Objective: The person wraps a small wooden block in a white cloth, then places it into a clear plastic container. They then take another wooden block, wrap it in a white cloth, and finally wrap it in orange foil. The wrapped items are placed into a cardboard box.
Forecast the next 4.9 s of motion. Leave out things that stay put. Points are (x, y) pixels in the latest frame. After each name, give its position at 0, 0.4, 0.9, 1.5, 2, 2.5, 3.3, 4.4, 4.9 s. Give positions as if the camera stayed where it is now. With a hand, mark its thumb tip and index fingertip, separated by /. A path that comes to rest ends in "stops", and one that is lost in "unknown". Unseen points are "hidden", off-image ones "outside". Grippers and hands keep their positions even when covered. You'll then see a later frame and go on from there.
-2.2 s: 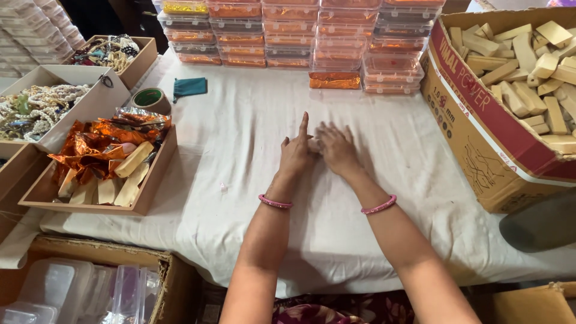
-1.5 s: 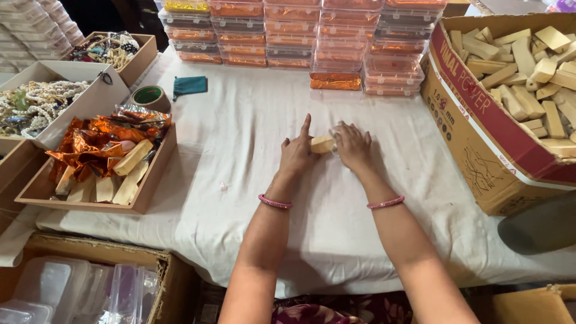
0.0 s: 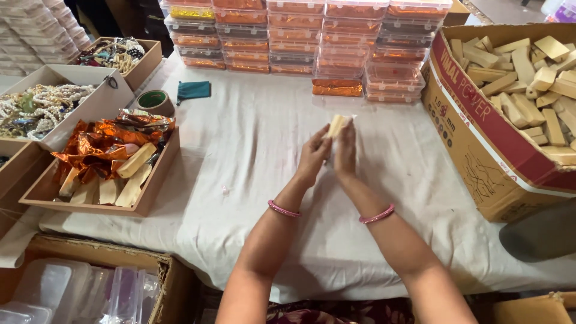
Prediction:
pair of pale wooden blocks: (336, 128) (333, 155) (342, 141) (345, 142) (324, 138) (302, 134) (317, 130) (305, 120) (312, 137)
small white cloth: (349, 121) (341, 117) (346, 133) (344, 120) (325, 126) (320, 137) (294, 139) (299, 139) (312, 124)
left hand: (334, 140)/(333, 127) (330, 141)/(337, 133) (337, 151)/(338, 131) (341, 146)/(341, 131) (327, 143)/(334, 140) (302, 126)/(285, 118) (330, 133)/(335, 128) (300, 123)/(304, 120) (312, 131)/(317, 124)
right hand: (347, 129)/(344, 121) (335, 130)/(334, 122) (350, 123)/(341, 125) (367, 118)/(353, 111) (324, 139)/(322, 129) (318, 138)/(320, 135) (294, 165)/(297, 138) (301, 160)/(303, 142) (309, 151)/(313, 126)

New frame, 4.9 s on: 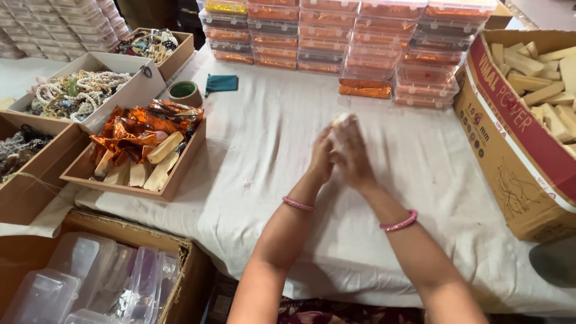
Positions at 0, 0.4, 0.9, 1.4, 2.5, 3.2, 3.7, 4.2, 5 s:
pair of pale wooden blocks: (335, 137) (340, 150) (327, 157) (327, 156) (325, 155) (352, 146) (384, 141) stops
small white cloth: (341, 122) (360, 144) (410, 156) stops
orange and silver foil sheet: hidden hidden hidden hidden (123, 126) (275, 91) (329, 139) (343, 143) (338, 128)
left hand: (336, 131)/(341, 124) (343, 155)/(340, 146) (354, 103)/(297, 57) (136, 144)/(134, 142) (126, 133)/(128, 131) (299, 105)/(297, 105) (341, 163)/(348, 147) (321, 155)/(327, 147) (329, 163)/(329, 155)
right hand: (331, 150)/(338, 125) (359, 149)/(369, 129) (343, 163)/(337, 145) (342, 162)/(338, 143) (330, 164)/(334, 143) (350, 152)/(363, 144) (354, 144)/(351, 129) (356, 152)/(354, 147) (326, 158)/(329, 134)

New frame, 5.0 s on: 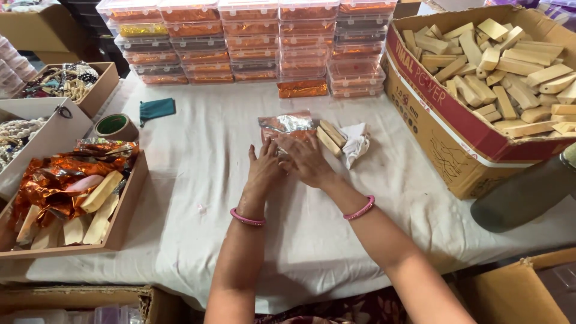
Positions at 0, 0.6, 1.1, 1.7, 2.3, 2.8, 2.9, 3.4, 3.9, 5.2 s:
pair of pale wooden blocks: (330, 138) (327, 135) (326, 136) (287, 153) (290, 160) (291, 157) (291, 154) (291, 156) (289, 158) hidden
orange and silver foil sheet: (286, 131) (286, 140) (284, 141) (299, 142) (301, 143) (299, 141) (296, 142) (293, 142) (292, 139) (286, 143)
left hand: (285, 167)/(284, 160) (290, 170)/(285, 159) (293, 172)/(284, 162) (290, 179)/(265, 148) (283, 170)/(284, 151) (287, 176)/(275, 140) (288, 177)/(270, 137) (289, 178)/(271, 138) (282, 167)/(283, 148) (278, 152)/(277, 151)
right hand: (281, 164)/(278, 140) (325, 147)/(335, 134) (324, 145)/(335, 130) (295, 163)/(294, 145) (296, 150)/(298, 142) (296, 165)/(296, 151) (296, 164)/(298, 149) (297, 164)/(297, 151) (301, 185)/(302, 167) (297, 149)/(300, 146)

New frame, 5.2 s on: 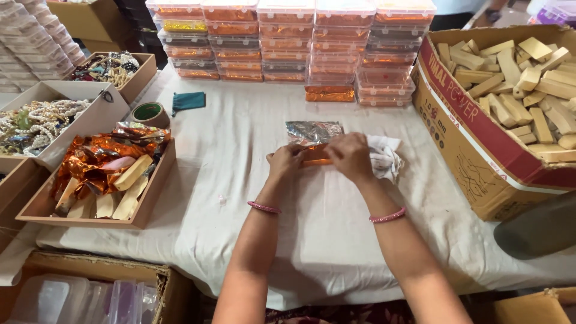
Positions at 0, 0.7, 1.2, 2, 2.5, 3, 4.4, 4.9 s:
orange and silver foil sheet: (315, 143) (312, 143) (316, 140) (317, 146) (321, 151) (317, 152) (322, 152) (323, 155)
left hand: (306, 151)/(305, 150) (297, 145)/(290, 144) (319, 154)/(315, 148) (320, 167)/(313, 155) (320, 179)/(315, 162) (321, 176)/(316, 162) (328, 171)/(321, 143) (325, 174)/(319, 154)
right hand: (326, 150)/(329, 147) (318, 160)/(321, 150) (324, 151)/(324, 147) (326, 148)/(328, 148) (332, 156)/(331, 149) (331, 173)/(326, 163) (335, 159)/(332, 152) (335, 151)/(335, 147)

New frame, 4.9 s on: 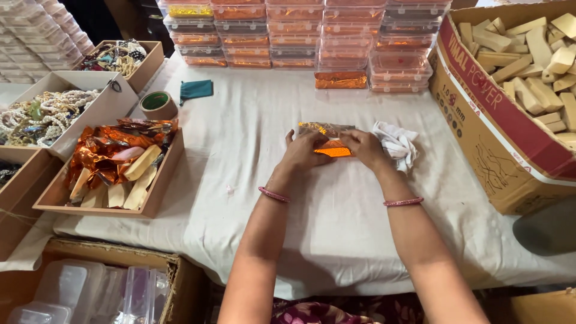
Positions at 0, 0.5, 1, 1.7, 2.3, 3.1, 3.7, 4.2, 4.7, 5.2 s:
left hand: (332, 161)/(326, 141) (331, 165)/(325, 147) (324, 162)/(322, 147) (324, 159)/(322, 150) (320, 154)/(321, 147) (305, 145)/(309, 142) (320, 145)/(319, 143) (318, 146)/(317, 143) (317, 146)/(320, 140) (322, 148)/(301, 123)
right hand: (342, 139)/(342, 134) (341, 156)/(338, 144) (340, 162)/(341, 154) (338, 162)/(335, 150) (344, 154)/(339, 149) (345, 141)/(351, 140) (340, 137)/(347, 135) (342, 136)/(345, 132) (339, 141)/(347, 133) (342, 141)/(348, 137)

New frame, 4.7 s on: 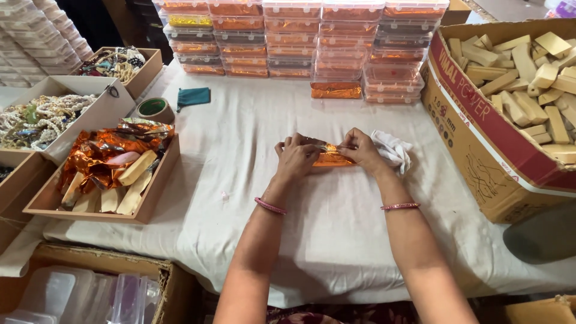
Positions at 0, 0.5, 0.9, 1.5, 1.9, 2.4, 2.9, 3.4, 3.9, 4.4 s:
orange and silver foil sheet: (329, 155) (328, 158) (328, 160) (326, 158) (317, 159) stops
left hand: (317, 155)/(320, 149) (322, 157)/(301, 132) (320, 155)/(315, 157) (319, 153)/(314, 155) (307, 153)/(300, 151) (326, 167)/(319, 138) (326, 168)/(320, 151) (322, 163)/(321, 152) (320, 162)/(319, 151) (325, 164)/(323, 147)
right hand: (339, 150)/(346, 142) (341, 151)/(347, 146) (340, 150)/(339, 141) (328, 165)/(330, 153) (329, 163)/(332, 153) (332, 167)/(332, 158) (330, 163)/(326, 153) (332, 156)/(330, 152) (332, 157)/(325, 146) (330, 158)/(327, 155)

